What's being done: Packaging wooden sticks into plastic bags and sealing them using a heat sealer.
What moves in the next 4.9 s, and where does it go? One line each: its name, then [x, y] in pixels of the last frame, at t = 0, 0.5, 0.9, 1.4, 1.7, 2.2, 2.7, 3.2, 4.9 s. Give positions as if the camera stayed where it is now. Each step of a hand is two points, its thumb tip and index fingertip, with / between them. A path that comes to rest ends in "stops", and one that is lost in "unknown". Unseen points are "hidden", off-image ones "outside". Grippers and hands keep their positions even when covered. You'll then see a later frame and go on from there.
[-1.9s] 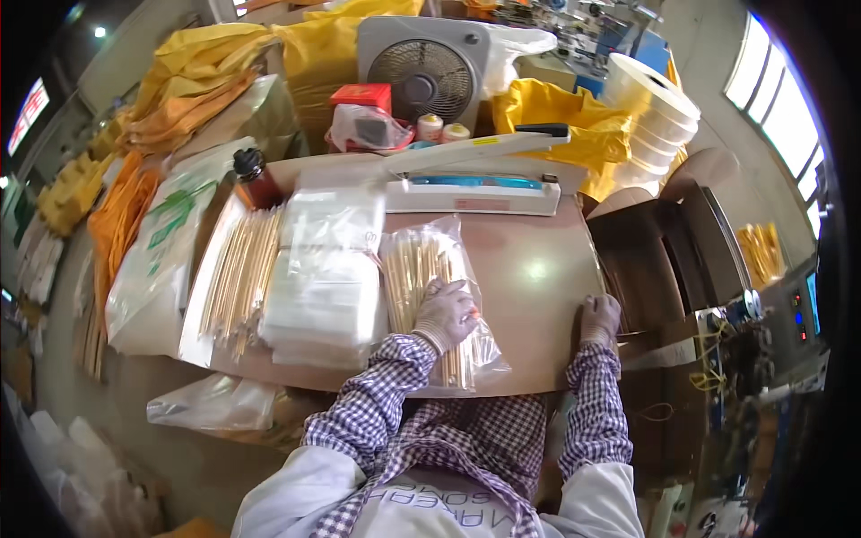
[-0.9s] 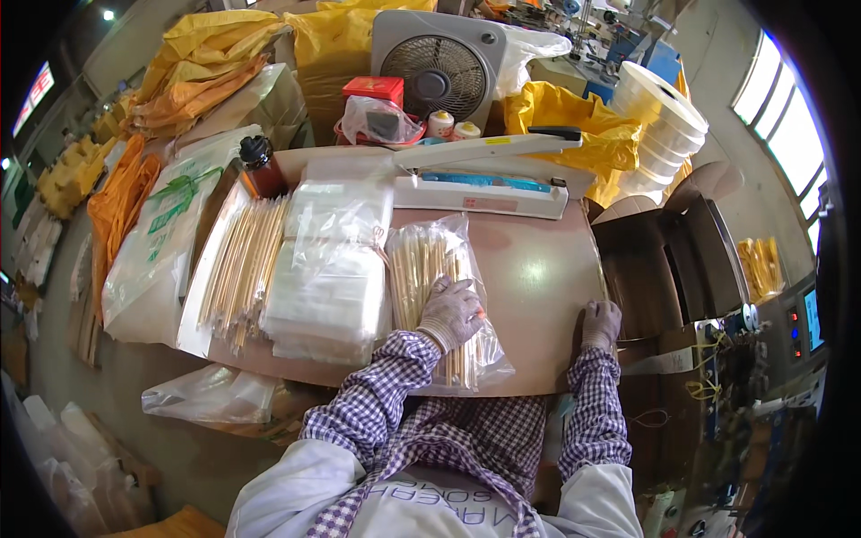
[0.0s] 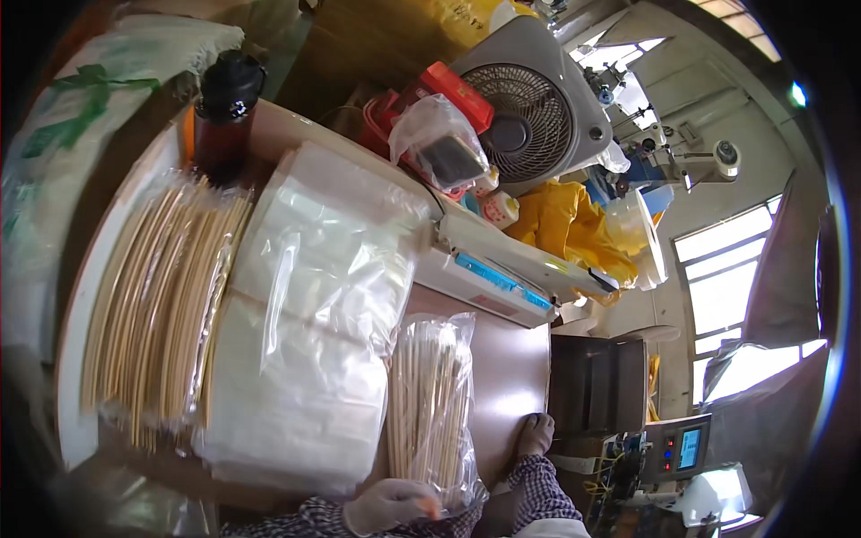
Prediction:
clear bag of wooden sticks: [432, 406] [432, 406] [432, 406] [432, 406] [432, 406] [432, 406] [432, 406] [432, 406] [438, 497]
bundle of wrapped wooden sticks: hidden hidden hidden hidden hidden [512, 389] [569, 393] [554, 489] [431, 523]
left hand: [431, 513]/[433, 518] [414, 503]/[416, 512] [413, 500]/[419, 508] [405, 479]/[398, 495] [503, 468]/[500, 460] [526, 390]/[519, 355] [593, 403]/[587, 363] [548, 511]/[551, 468] outside
right hand: [533, 418]/[539, 416] [538, 422]/[543, 420] [536, 422]/[541, 421] [516, 416]/[524, 412] [516, 423]/[528, 416] [547, 376]/[554, 375] [581, 385]/[569, 365] [564, 506]/[597, 447] outside/[429, 517]

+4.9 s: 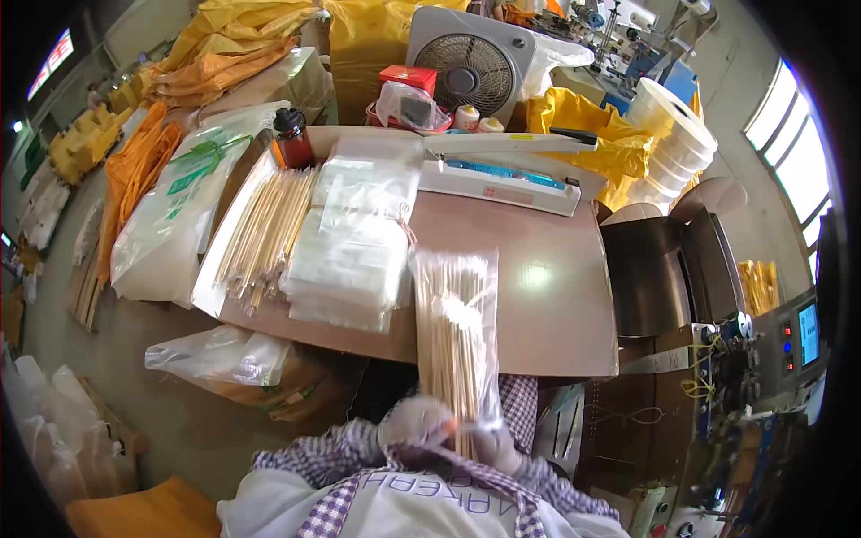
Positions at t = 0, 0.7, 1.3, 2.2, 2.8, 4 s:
clear bag of wooden sticks: [456, 339] [488, 252] [493, 258] [504, 220] [504, 236] [506, 236]
white heat sealer with lever: [500, 168] [500, 168] [500, 168] [497, 160] [484, 178] [489, 166]
left hand: [454, 424]/[451, 420] [452, 177]/[450, 186] [450, 172]/[458, 176] [498, 214]/[498, 200] [492, 199]/[493, 205] [417, 312]/[413, 302]
right hand: [467, 417]/[473, 386] [542, 225]/[538, 227] [589, 221]/[581, 214] [589, 131]/[599, 116] [561, 190]/[566, 160] [551, 182]/[575, 154]

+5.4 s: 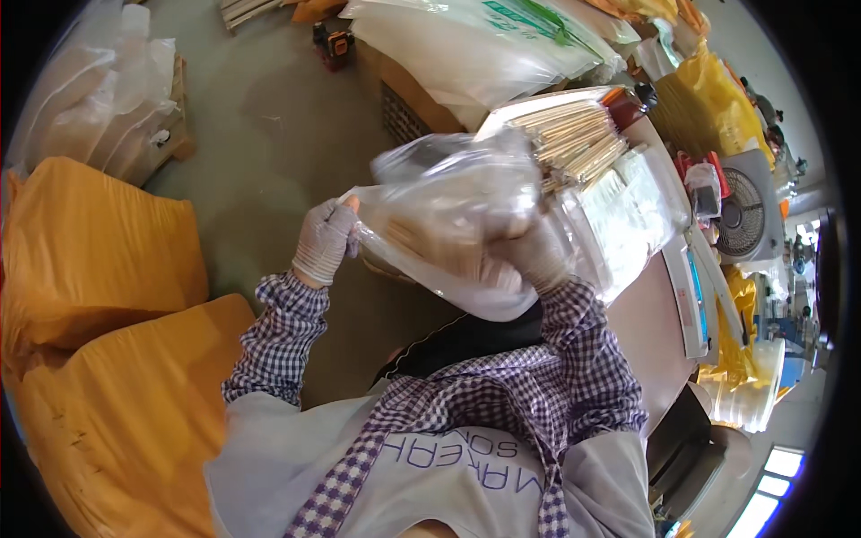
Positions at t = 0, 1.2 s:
large clear plastic sack: [430, 222] [624, 157]
left hand: [352, 197]/[351, 222] [739, 215]/[739, 210]
right hand: [490, 235]/[491, 202] [633, 427]/[636, 425]

